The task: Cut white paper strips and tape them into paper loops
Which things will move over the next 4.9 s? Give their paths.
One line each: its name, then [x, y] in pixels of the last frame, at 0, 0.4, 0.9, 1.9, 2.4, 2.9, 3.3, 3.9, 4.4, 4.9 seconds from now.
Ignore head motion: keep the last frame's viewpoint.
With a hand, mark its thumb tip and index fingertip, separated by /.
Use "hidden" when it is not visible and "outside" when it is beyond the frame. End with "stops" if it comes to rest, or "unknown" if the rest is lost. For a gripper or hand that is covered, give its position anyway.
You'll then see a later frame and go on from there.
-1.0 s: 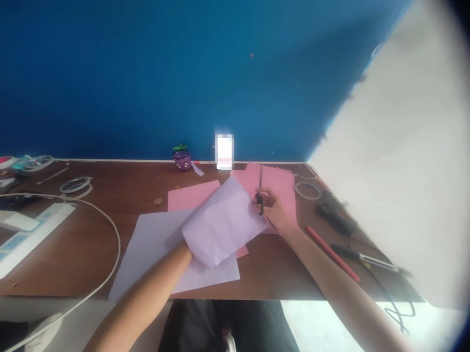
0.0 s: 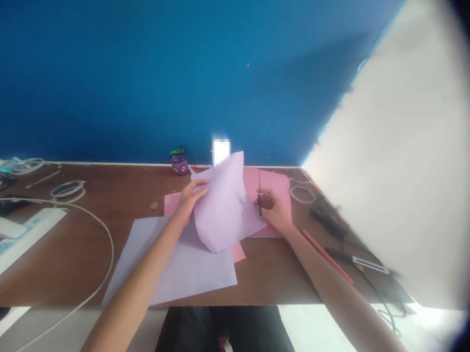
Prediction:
lavender paper sheet: [223, 205] [227, 235] [231, 219] [226, 226] [211, 221] [197, 218] [198, 214] [198, 213] [181, 222] [191, 227]
black-handled scissors: [260, 196] [262, 195] [263, 195] [258, 196] [252, 211] [251, 221] [255, 212] [260, 195] [269, 193] [262, 196]
left hand: [207, 189]/[207, 183] [216, 207]/[221, 195] [210, 195]/[209, 188] [206, 201]/[208, 190] unknown
right hand: [256, 206]/[258, 192] [257, 202]/[257, 193] [260, 201]/[261, 188] [255, 205]/[255, 198] [253, 212]/[249, 216] [254, 222]/[253, 227] [258, 217]/[253, 217] [259, 201]/[257, 198] [267, 197]/[270, 194] [266, 201]/[265, 195]

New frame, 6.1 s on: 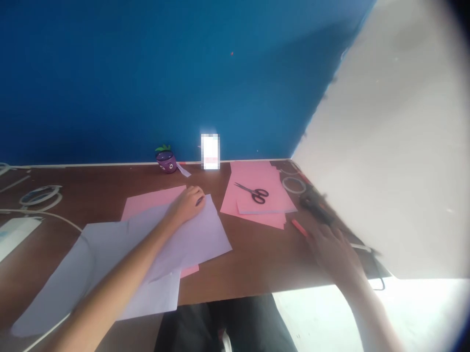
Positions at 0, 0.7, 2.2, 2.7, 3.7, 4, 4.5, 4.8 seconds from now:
red utility knife: [308, 237] [252, 201] [245, 204] [252, 191] [235, 204] [226, 206] [212, 204] [210, 204]
left hand: [203, 198]/[205, 202] [218, 221]/[208, 193] [207, 209]/[211, 202] [207, 210]/[211, 203] [203, 207]/[205, 202] [202, 206]/[206, 202] stops
right hand: [312, 236]/[308, 234] [255, 205]/[249, 201] [255, 199]/[256, 195] [256, 199]/[260, 196] [240, 206]/[235, 198] [227, 205]/[222, 199] [215, 206]/[211, 197] [215, 210]/[212, 199]

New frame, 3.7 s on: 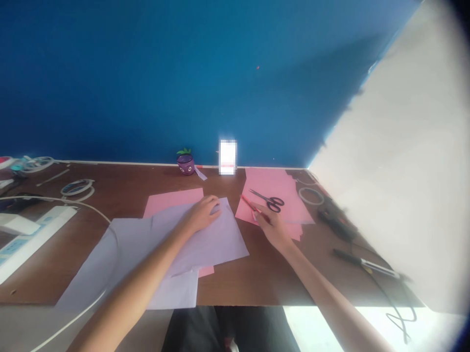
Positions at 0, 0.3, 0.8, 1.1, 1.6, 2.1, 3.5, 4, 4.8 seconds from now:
lavender paper sheet: [200, 237] [200, 237] [200, 237] [200, 237] [200, 237] [200, 237] [200, 237] [193, 234] [188, 238]
red utility knife: [255, 209] [246, 210] [231, 207] [230, 207] [224, 209] [224, 211] [261, 285] [239, 185] [231, 200]
left hand: [220, 209]/[221, 205] [219, 208]/[222, 205] [217, 205]/[222, 201] [216, 206]/[223, 200] [216, 204]/[221, 202] [217, 205]/[222, 202] [221, 205]/[221, 201] [230, 198]/[222, 194] [223, 194]/[218, 191]
right hand: [257, 212]/[251, 203] [244, 210]/[238, 203] [232, 210]/[227, 201] [231, 213]/[228, 202] [229, 216]/[224, 205] [228, 222]/[223, 207] [273, 303]/[266, 266] [246, 192]/[242, 188] [236, 203]/[234, 194]

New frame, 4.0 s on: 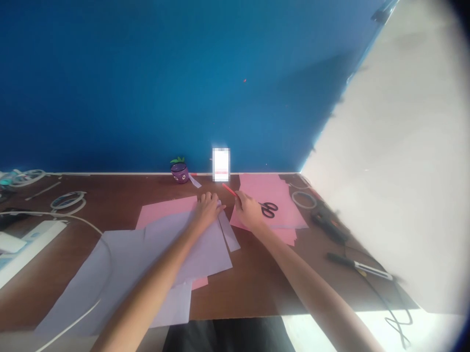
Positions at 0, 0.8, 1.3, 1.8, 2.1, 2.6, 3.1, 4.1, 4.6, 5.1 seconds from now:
red utility knife: [233, 193] [226, 207] [237, 201] [235, 200] [232, 203] [227, 200] stops
lavender paper strip: [229, 232] [228, 229] [229, 228] [222, 220] [221, 221] [228, 221] stops
right hand: [240, 199]/[236, 196] [231, 211]/[229, 201] [240, 206]/[241, 197] [241, 206]/[236, 199] [238, 210]/[231, 202] [229, 202]/[226, 201] [227, 202]/[222, 198] [228, 202]/[224, 200] [227, 204]/[224, 204] [228, 207]/[225, 206]

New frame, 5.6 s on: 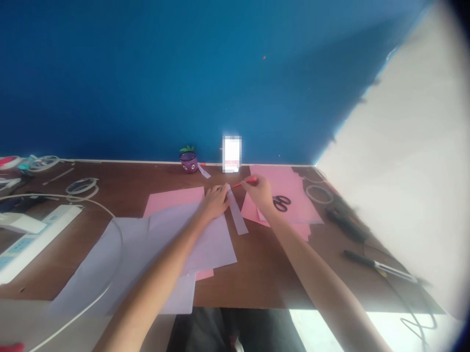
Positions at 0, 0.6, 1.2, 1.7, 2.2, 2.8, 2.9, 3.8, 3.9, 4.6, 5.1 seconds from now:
red utility knife: [247, 181] [239, 169] [221, 156] [221, 157] [217, 154] [231, 168] [232, 176] [295, 193] [304, 192] [312, 198] [312, 198]
lavender paper strip: [237, 212] [237, 212] [237, 213] [237, 213] [237, 214] [237, 213] [234, 212] [226, 205] [228, 208] [228, 199] [243, 214]
left hand: [229, 197]/[231, 187] [229, 197]/[230, 188] [228, 197]/[231, 191] [229, 198]/[230, 190] [229, 198]/[230, 191] [227, 197]/[230, 193] [227, 196]/[228, 193] [226, 192]/[228, 194] [223, 188]/[225, 189] [221, 193]/[221, 197] [245, 204]/[243, 213]
right hand: [245, 182]/[245, 183] [238, 151]/[237, 155] [221, 155]/[219, 156] [222, 156]/[220, 157] [217, 153]/[217, 152] [228, 172]/[229, 175] [232, 181]/[233, 183] [292, 191]/[289, 186] [303, 194]/[298, 188] [269, 204]/[259, 196] [243, 222]/[244, 195]

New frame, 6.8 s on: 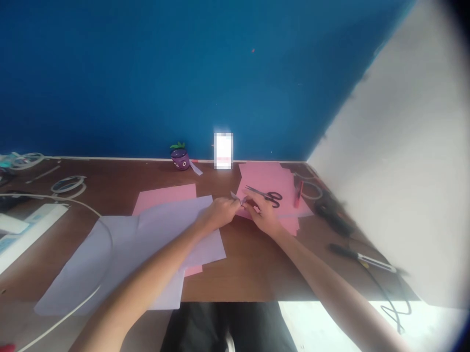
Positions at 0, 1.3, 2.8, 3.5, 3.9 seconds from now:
left hand: [236, 205]/[235, 208] [239, 208]/[252, 202] [243, 209]/[243, 209] [241, 211]/[240, 212] [229, 198]/[234, 199]
right hand: [246, 204]/[241, 195] [245, 205]/[246, 209] [248, 206]/[244, 211] [241, 210]/[240, 213] [300, 181]/[317, 165]

